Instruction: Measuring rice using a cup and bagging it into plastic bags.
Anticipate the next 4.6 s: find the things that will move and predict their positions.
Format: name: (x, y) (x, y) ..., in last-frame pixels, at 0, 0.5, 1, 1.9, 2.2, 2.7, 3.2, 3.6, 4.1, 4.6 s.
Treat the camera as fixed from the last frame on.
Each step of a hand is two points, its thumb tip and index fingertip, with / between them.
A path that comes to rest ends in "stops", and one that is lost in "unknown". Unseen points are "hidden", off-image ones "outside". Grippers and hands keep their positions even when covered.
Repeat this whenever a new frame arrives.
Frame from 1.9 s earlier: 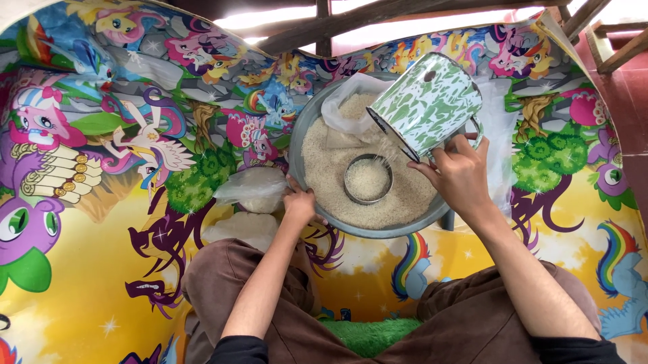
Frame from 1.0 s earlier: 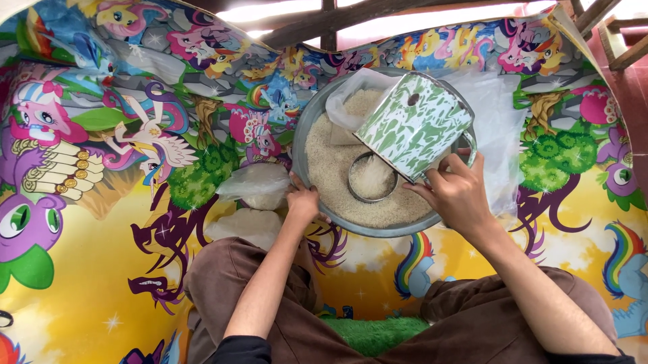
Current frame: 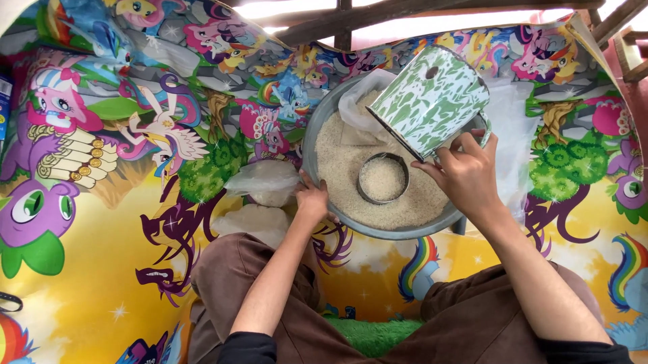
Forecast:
green and white marbled enamel mug: (428, 102) (431, 102) (445, 113) (426, 123) (421, 125) (417, 132) (447, 126) (443, 149) (435, 166) (442, 163)
right hand: (417, 161)/(441, 161) (419, 160)/(443, 161) (435, 168)/(457, 170) (421, 176)/(440, 174) (416, 175)/(436, 174) (420, 178)/(435, 176) (440, 167)/(453, 163) (453, 176)/(451, 182) (420, 195)/(438, 198) (432, 188)/(448, 182)

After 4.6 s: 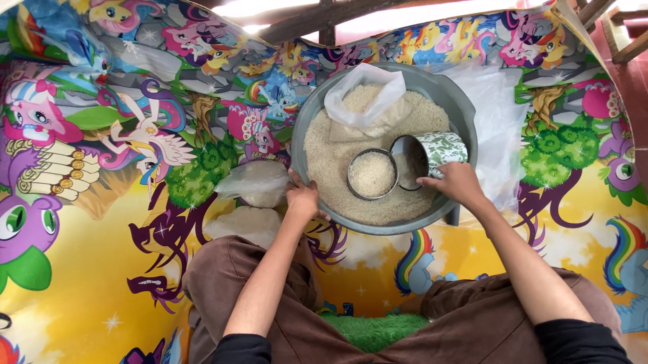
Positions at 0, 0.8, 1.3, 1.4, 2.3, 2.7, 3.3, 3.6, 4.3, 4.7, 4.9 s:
green and white marbled enamel mug: (430, 157) (446, 122) (432, 110) (430, 109) (417, 107) (412, 110) (412, 123) (414, 125) (425, 123) (429, 117) (429, 114)
right hand: (421, 182)/(437, 175) (432, 166)/(461, 174) (418, 169)/(445, 170) (417, 168)/(444, 168) (406, 165)/(434, 167) (402, 168)/(430, 168) (407, 177)/(427, 176) (410, 177)/(430, 177) (421, 175)/(439, 177) (424, 171)/(443, 172) (425, 169)/(443, 171)

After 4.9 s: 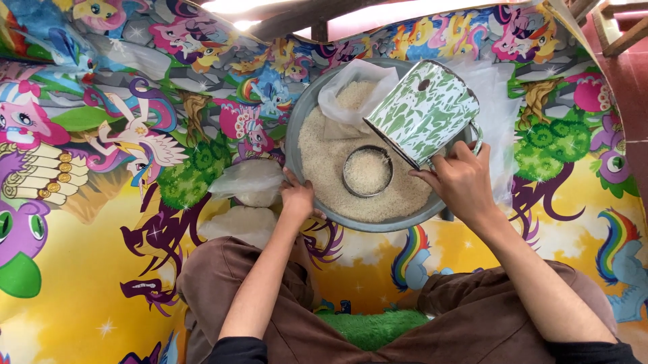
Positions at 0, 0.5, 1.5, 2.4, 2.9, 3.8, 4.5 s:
green and white marbled enamel mug: (421, 112) (414, 109) (417, 104) (405, 103) (406, 113) (427, 114) (415, 137)
left hand: (321, 216)/(303, 183) (324, 218)/(303, 183) (322, 220)/(302, 186) (323, 218)/(305, 187) (323, 218)/(305, 187) (324, 219)/(304, 186) (357, 189)/(345, 185)
right hand: (418, 167)/(436, 168) (411, 164)/(429, 164) (413, 162)/(434, 163) (406, 158)/(424, 156) (410, 163)/(430, 166) (424, 157)/(438, 149) (415, 162)/(416, 170)

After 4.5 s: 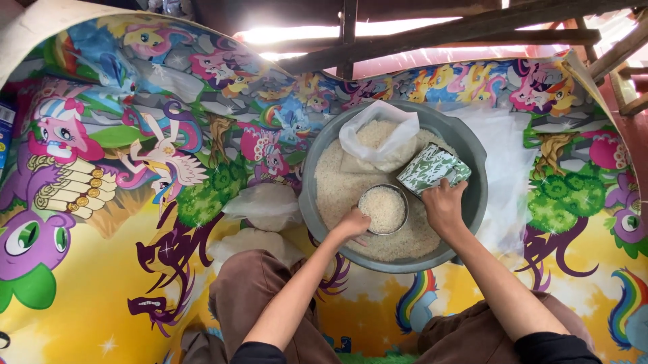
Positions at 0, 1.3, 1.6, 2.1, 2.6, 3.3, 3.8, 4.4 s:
green and white marbled enamel mug: (433, 172) (417, 196) (437, 179) (459, 168) (458, 143) (431, 129) (422, 129) (418, 144)
small round metal measuring cup: (383, 209) (350, 198) (353, 199) (362, 201) (363, 201) stops
left hand: (370, 218)/(358, 212) (336, 207)/(325, 204) (337, 209)/(327, 204) (343, 214)/(334, 199) (344, 211)/(333, 199) (346, 207)/(335, 198) (348, 202)/(339, 200) (336, 188)/(337, 184)
right hand: (432, 197)/(433, 205) (407, 224)/(426, 224) (428, 212)/(445, 214) (451, 200)/(474, 208) (437, 188)/(467, 200) (417, 177)/(444, 191) (410, 176)/(434, 189) (412, 190)/(433, 202)

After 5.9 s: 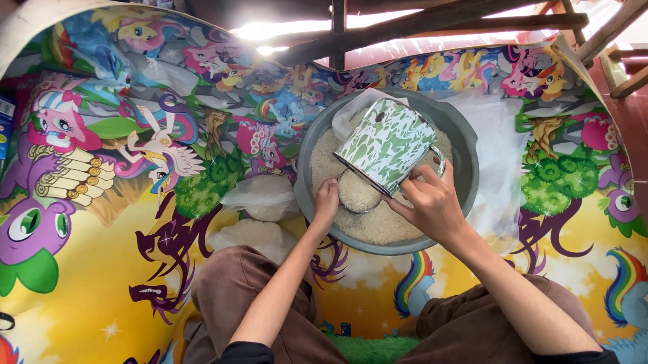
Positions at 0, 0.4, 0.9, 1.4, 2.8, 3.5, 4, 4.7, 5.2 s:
green and white marbled enamel mug: (386, 145) (398, 150) (388, 138) (369, 147) (370, 161) (386, 157) (394, 151) (427, 140) (422, 171)
right hand: (388, 189)/(407, 196) (398, 194)/(416, 197) (389, 180)/(405, 180) (376, 189)/(390, 186) (379, 202)/(393, 199) (391, 199)/(404, 196) (397, 191)/(410, 189) (419, 178)/(433, 173) (426, 196)/(429, 200)

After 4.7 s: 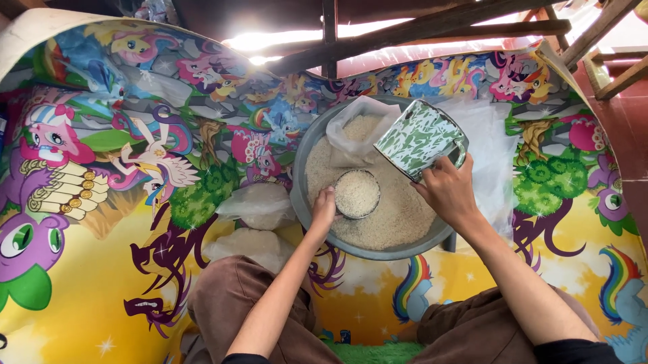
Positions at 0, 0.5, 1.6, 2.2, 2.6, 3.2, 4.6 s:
green and white marbled enamel mug: (421, 142) (417, 172) (428, 163) (400, 141) (379, 143) (380, 166) (366, 164)
right hand: (415, 180)/(428, 174) (422, 197)/(425, 201) (421, 186)/(441, 196) (393, 178)/(414, 185) (376, 184)/(395, 188) (382, 206)/(400, 211) (370, 204)/(387, 204)

